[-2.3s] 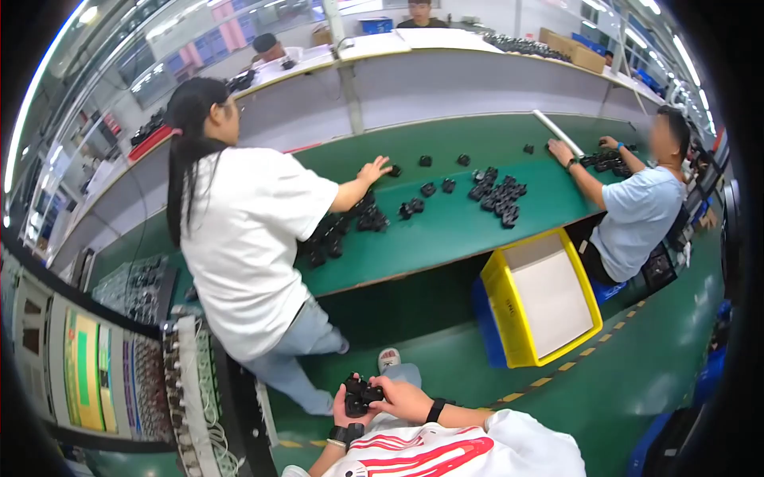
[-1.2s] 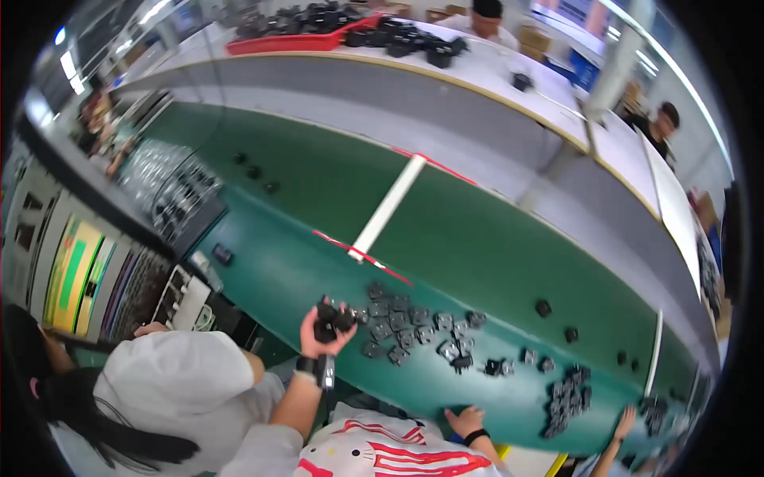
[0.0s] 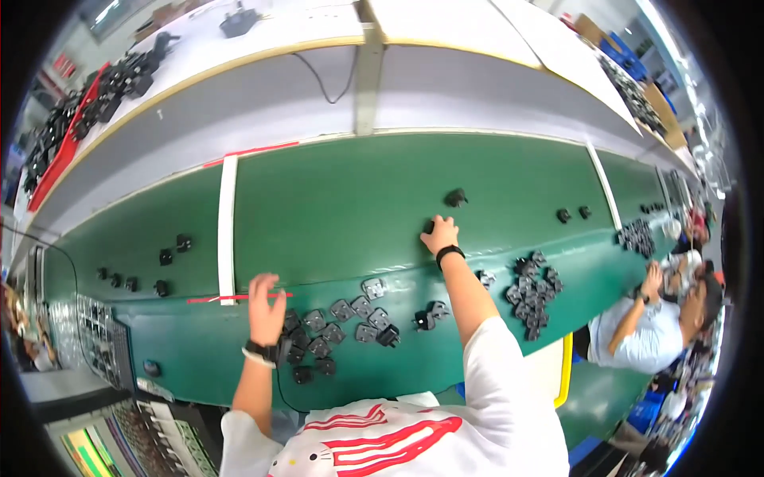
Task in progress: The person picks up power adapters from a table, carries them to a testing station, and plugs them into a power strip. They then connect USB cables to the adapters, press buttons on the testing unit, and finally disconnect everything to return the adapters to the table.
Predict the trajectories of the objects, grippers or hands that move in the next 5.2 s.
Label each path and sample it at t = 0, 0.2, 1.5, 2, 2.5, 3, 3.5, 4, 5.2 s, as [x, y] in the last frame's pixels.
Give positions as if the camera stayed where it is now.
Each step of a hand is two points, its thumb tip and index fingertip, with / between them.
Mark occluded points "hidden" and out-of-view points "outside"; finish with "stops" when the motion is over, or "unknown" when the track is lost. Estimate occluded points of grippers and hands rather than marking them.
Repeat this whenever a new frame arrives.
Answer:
black power adapter: [430, 228] [457, 244] [542, 218] [586, 286] outside outside outside outside outside
black power adapter: [456, 198] [456, 198] [427, 195] [421, 468] outside outside outside outside outside
black power adapter: hidden hidden hidden [413, 459] outside outside outside outside outside
left hand: [280, 295]/[275, 279] [286, 339]/[284, 331] [421, 206]/[416, 190] [413, 453]/[396, 441] outside outside outside outside outside
right hand: [422, 237]/[434, 221] [449, 246]/[459, 236] [533, 226]/[541, 216] [584, 279]/[576, 259] outside outside outside outside outside

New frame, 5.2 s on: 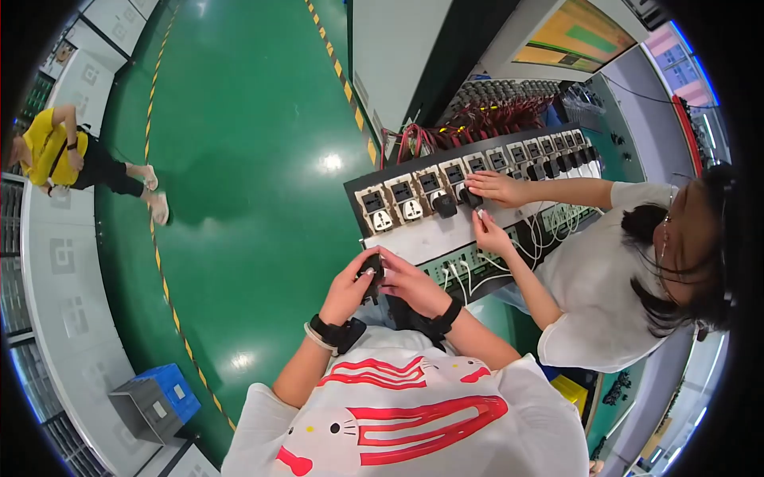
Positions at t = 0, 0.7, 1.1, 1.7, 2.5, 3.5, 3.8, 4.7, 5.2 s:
black power adapter: [374, 265] [423, 213] stops
black power adapter: [372, 287] [341, 289] [313, 277] [304, 283] [334, 276] [378, 222] [378, 223] [407, 229] [407, 229]
white USB cable: [429, 310] [429, 310] [429, 310] [429, 310] [429, 310] hidden hidden [468, 313] [389, 314]
left hand: [370, 272]/[376, 251] [341, 274]/[358, 271] [313, 271]/[325, 261] [310, 276]/[317, 266] [347, 267]/[351, 256] [290, 291]/[298, 290] [299, 292]/[307, 290] [366, 223]/[363, 213] [373, 219]/[371, 204]
right hand: [388, 276]/[381, 251] [416, 222]/[435, 218] [410, 221]/[430, 218] [416, 221]/[437, 218] [354, 293]/[346, 254] [388, 226]/[404, 210] [382, 229]/[401, 210] [490, 320]/[489, 310] [386, 244]/[379, 252]

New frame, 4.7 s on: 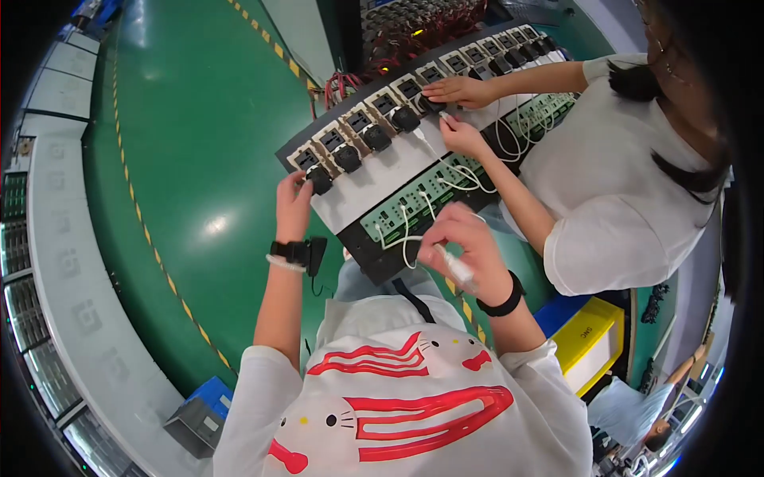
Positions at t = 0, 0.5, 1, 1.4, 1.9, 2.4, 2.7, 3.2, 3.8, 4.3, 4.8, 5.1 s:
white USB cable: [406, 248] [363, 269] [359, 265] [353, 269] [353, 271] [354, 249] [347, 238] [356, 263] stops
white USB cable: [405, 229] [405, 229] [405, 229] [405, 229] [405, 229] [405, 229] [405, 229] [402, 220] [473, 239] [378, 243] [375, 246] [373, 247]
left hand: [308, 184]/[305, 176] [318, 178]/[314, 164] [320, 181]/[317, 165] [322, 182]/[318, 167] [322, 180]/[317, 165] [322, 181]/[318, 166] [321, 179]/[317, 164] [327, 176]/[323, 161] [358, 149]/[351, 144] [349, 153]/[344, 143] [354, 157]/[348, 147] [353, 157]/[349, 147]
right hand: [435, 251]/[430, 238] [337, 198]/[335, 209] [335, 200]/[337, 210] [337, 201]/[337, 211] [341, 201]/[331, 209] [335, 206]/[339, 200] [332, 199]/[335, 196] [400, 218]/[406, 198] [435, 235]/[442, 228] [365, 186]/[363, 190] [362, 179]/[361, 184] [358, 175]/[359, 180]

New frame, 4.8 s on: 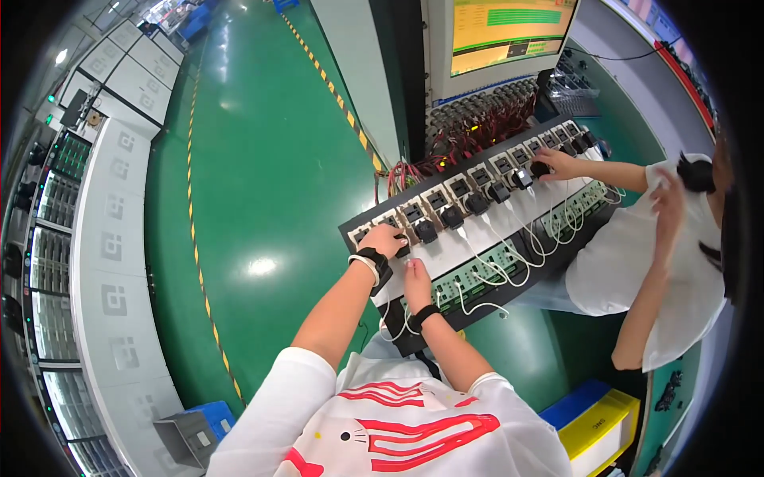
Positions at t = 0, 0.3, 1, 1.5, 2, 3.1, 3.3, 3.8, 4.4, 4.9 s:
white USB cable: [481, 306] [481, 306] [481, 306] [473, 310] [499, 242] [431, 255] [431, 254] [428, 246] [450, 250] [424, 297]
left hand: [402, 242]/[399, 232] [402, 242]/[400, 232] [409, 236]/[404, 230] [435, 227]/[425, 221] [432, 230]/[423, 228] [427, 232]/[421, 223] [427, 232]/[421, 224] [426, 229]/[421, 219] [444, 231]/[435, 222] [325, 247]/[326, 229]
right hand: [407, 262]/[405, 266] [404, 258]/[404, 262] [476, 339]/[481, 323] [482, 346]/[475, 333] [492, 244]/[486, 247] [434, 251]/[430, 259] [434, 252]/[428, 258] [431, 241]/[427, 251] [445, 245]/[445, 250] [455, 295]/[484, 310]

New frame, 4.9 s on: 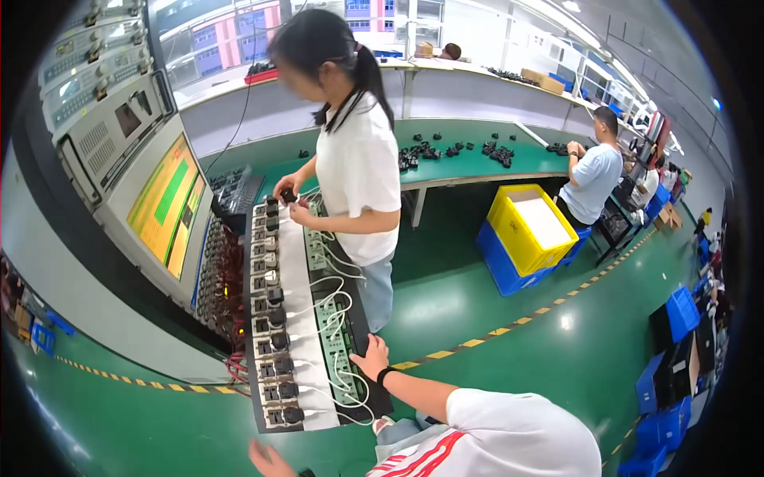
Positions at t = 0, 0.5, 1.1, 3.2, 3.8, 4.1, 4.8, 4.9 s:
black power adapter: hidden hidden hidden [473, 118] [473, 118] [467, 120] [483, 191] [490, 211]
black power adapter: hidden hidden hidden [410, 146] [399, 152] [415, 138] [448, 237] [454, 258]
left hand: [267, 450]/[252, 443] [390, 390]/[386, 381] [444, 287]/[440, 281] [415, 152]/[406, 145] [404, 156]/[395, 151] [420, 141]/[411, 137] [448, 238]/[451, 229] [455, 259]/[456, 248]
right hand: [347, 359]/[367, 336] [350, 356]/[370, 343] [329, 365]/[356, 333] [535, 181]/[535, 184] [472, 141]/[475, 139] [465, 142]/[465, 138] [489, 213]/[474, 213] [495, 228]/[481, 229]

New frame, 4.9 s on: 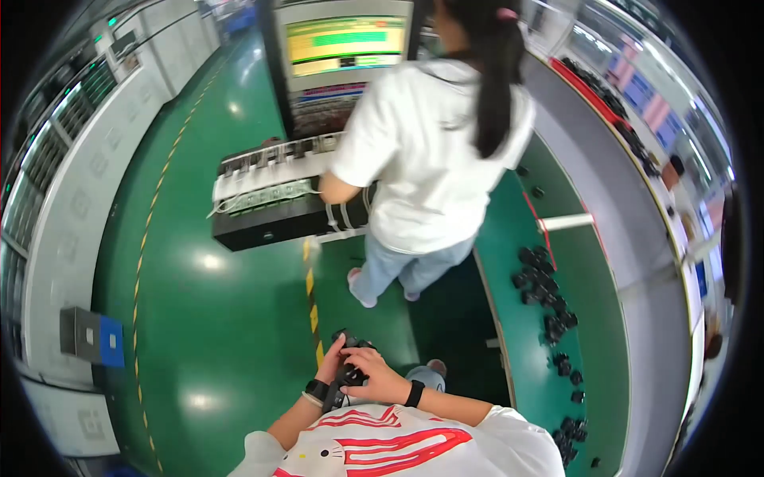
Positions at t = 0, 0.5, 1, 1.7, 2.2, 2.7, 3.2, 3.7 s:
black power adapter: [353, 376] [288, 244] [305, 172] [335, 147] [328, 144] stops
black power adapter: hidden [295, 327] [262, 209] [260, 161] [255, 157] [359, 139] [352, 147] [342, 135]
black power adapter: hidden [279, 338] [247, 208] [244, 159] [249, 158] [277, 147] [277, 149] [285, 151]
black power adapter: [344, 339] [279, 324] [248, 214] [253, 162] [257, 160] [271, 156] [271, 160] [283, 159]
left hand: [340, 338]/[364, 348] [270, 321]/[286, 320] [240, 210]/[255, 208] [247, 160]/[259, 161] [252, 153]/[266, 158] [272, 153]/[283, 160] [270, 158]/[281, 163] [281, 156]/[293, 158]
right hand: [348, 391]/[348, 366] [311, 263]/[306, 248] [321, 180]/[320, 176] [339, 158]/[348, 147] [261, 165]/[264, 153] [351, 144]/[363, 137] [352, 157]/[356, 140] [295, 170]/[301, 162]

